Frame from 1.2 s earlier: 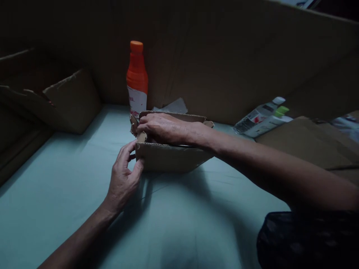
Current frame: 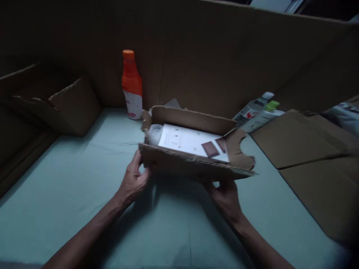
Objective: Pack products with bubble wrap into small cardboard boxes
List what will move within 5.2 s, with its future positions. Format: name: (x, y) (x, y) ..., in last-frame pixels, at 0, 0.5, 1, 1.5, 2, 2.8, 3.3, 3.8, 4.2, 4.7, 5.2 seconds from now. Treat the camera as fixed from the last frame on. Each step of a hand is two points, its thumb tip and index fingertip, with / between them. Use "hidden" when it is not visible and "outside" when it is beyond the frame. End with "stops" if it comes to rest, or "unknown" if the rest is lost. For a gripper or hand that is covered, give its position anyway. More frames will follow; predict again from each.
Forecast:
cardboard box with white carton: (192, 148) (197, 163) (251, 169) (287, 159) (285, 152) (290, 149) (298, 146) (279, 139) stops
cardboard box with red snack packs: (65, 105) (65, 105) (65, 105) (65, 105) (65, 105) (65, 105) (65, 105) (65, 105) (74, 107) (96, 137) (122, 175)
left hand: (150, 162)/(147, 151) (161, 175)/(157, 160) (222, 166)/(216, 153) (256, 144)/(247, 137) (256, 171)/(247, 159) (258, 169)/(254, 154) (262, 170)/(257, 158) (186, 192)/(194, 189) (76, 101)/(63, 83) (71, 151)/(77, 141) (101, 193)/(100, 189)
right hand: (197, 172)/(200, 163) (211, 192)/(215, 179) (259, 198)/(261, 190) (278, 186)/(314, 180) (290, 174)/(296, 162) (277, 167)/(270, 160) (274, 178)/(268, 181) (251, 178)/(244, 173) (207, 184)/(197, 176) (194, 181)/(188, 176) (168, 198)/(169, 167)

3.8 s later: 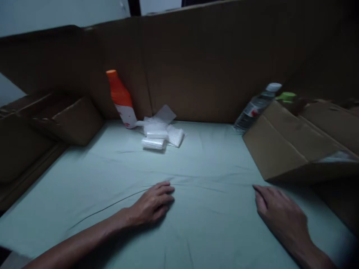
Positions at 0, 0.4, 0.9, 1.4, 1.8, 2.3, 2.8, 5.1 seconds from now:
cardboard box with red snack packs: (70, 121) (73, 121) (68, 143) (90, 178) (114, 144) (104, 146) stops
long bubble wrap strip: (154, 144) (154, 144) (154, 144) (154, 144) (163, 150) (181, 161) (150, 229) (137, 237)
left hand: (166, 204)/(175, 200) (72, 116)/(64, 104) (51, 156)/(58, 147) (87, 196)/(87, 193) (113, 168)/(108, 161) (107, 172)/(102, 162) (137, 223)/(134, 196) (127, 211)/(133, 208)
right hand: (257, 193)/(249, 186) (194, 196)/(184, 187) (175, 191)/(169, 185) (140, 207)/(144, 173) (166, 149)/(158, 139) (192, 149)/(190, 157) (152, 198)/(159, 211) unknown

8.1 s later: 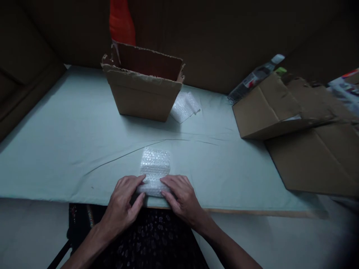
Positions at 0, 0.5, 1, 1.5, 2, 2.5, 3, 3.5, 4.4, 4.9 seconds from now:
cardboard box with red snack packs: (144, 84) (144, 84) (144, 84) (151, 85) (144, 116) (139, 140) (138, 138) (141, 126) (136, 132) (146, 132)
long bubble wrap strip: (154, 173) (152, 170) (150, 178) (171, 166) (219, 136) (137, 117) (137, 140) (148, 145) stops
left hand: (142, 190)/(147, 176) (139, 180)/(129, 164) (147, 178)/(135, 158) (136, 90)/(142, 72) (127, 124)/(134, 124) (107, 157)/(116, 155) (108, 157)/(117, 152) (89, 149)/(72, 127) (106, 153)/(99, 151) unknown
right hand: (163, 191)/(159, 181) (160, 177)/(156, 170) (159, 184)/(159, 167) (180, 167)/(175, 161) (225, 142)/(225, 134) (161, 113)/(150, 110) (149, 138)/(151, 140) (203, 123)/(198, 120) (173, 163)/(177, 138) (172, 170)/(185, 123)

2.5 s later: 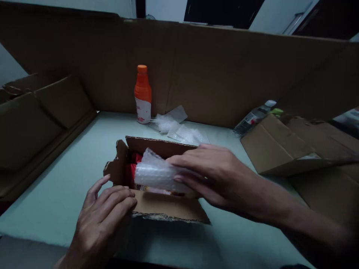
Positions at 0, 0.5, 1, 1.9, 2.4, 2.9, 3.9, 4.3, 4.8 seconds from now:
cardboard box with red snack packs: (154, 183) (153, 182) (157, 172) (148, 174) (144, 176) (344, 249) (339, 212) stops
long bubble wrap strip: (160, 174) (152, 182) (162, 188) (162, 188) (162, 188) (162, 188) hidden hidden hidden
short bubble wrap sheet: (187, 135) (187, 135) (187, 135) (187, 135) (187, 135) (187, 135) (187, 135) (187, 135) (170, 138)
left hand: (127, 202)/(135, 201) (128, 202)/(136, 197) (112, 193)/(104, 175) (122, 194)/(115, 190) unknown
right hand: (179, 172)/(169, 168) (163, 181)/(165, 182) (212, 173)/(207, 169) (187, 208)/(189, 180) (186, 216)/(195, 163) outside (252, 228)/(245, 218) (202, 148)/(208, 140) (173, 144)/(176, 135)

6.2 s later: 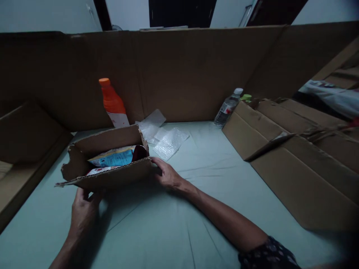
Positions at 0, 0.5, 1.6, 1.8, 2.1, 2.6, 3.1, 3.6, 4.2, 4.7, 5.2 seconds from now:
cardboard box with blue snack pack: (108, 161) (108, 165) (108, 165) (108, 165) (108, 165) (108, 165) (108, 165) (114, 160) (121, 159) (163, 149) (154, 153)
short bubble wrap sheet: (170, 144) (171, 156) (175, 251) (175, 251) (175, 267) outside (150, 199) (113, 159) (150, 160) stops
left hand: (103, 188)/(93, 180) (119, 235)/(117, 221) (164, 263)/(166, 241) (166, 264)/(168, 242) (163, 267)/(166, 245) (160, 265)/(150, 227) (96, 214)/(81, 194) (81, 193)/(84, 191) (89, 188)/(85, 176) (124, 178)/(120, 166) (119, 188)/(115, 175)
right hand: (154, 176)/(148, 159) (173, 167)/(170, 168) (187, 263)/(179, 252) outside/(178, 257) outside/(175, 259) outside/(175, 265) (166, 197)/(161, 192) (121, 157)/(120, 157) (155, 166)/(153, 147) (172, 172)/(174, 166) (172, 178)/(172, 164)

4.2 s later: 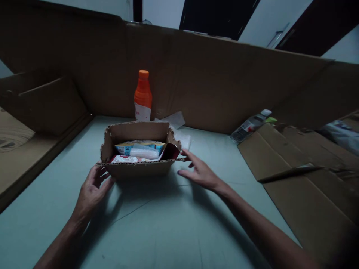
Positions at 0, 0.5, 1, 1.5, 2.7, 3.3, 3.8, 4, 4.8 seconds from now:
cardboard box with blue snack pack: (140, 152) (182, 152) (172, 153) (183, 164) (241, 151) stops
cardboard box with red and beige packets: (45, 105) (45, 105) (45, 105) (45, 105) (45, 105) (55, 100) (95, 136) (123, 171) (140, 157)
left hand: (115, 173)/(108, 160) (154, 172)/(147, 159) (153, 181)/(145, 168) (179, 181)/(172, 172) (216, 211)/(223, 203) (50, 90)/(39, 80) (74, 135)/(75, 137) (82, 206)/(92, 207) (135, 182)/(124, 170)
right hand: (179, 167)/(178, 148) (195, 176)/(197, 172) (199, 183)/(200, 170) (223, 193)/(221, 184) (230, 202)/(224, 191) (173, 184)/(167, 173) (173, 184)/(168, 175) (175, 185)/(171, 177) (183, 190)/(177, 169)

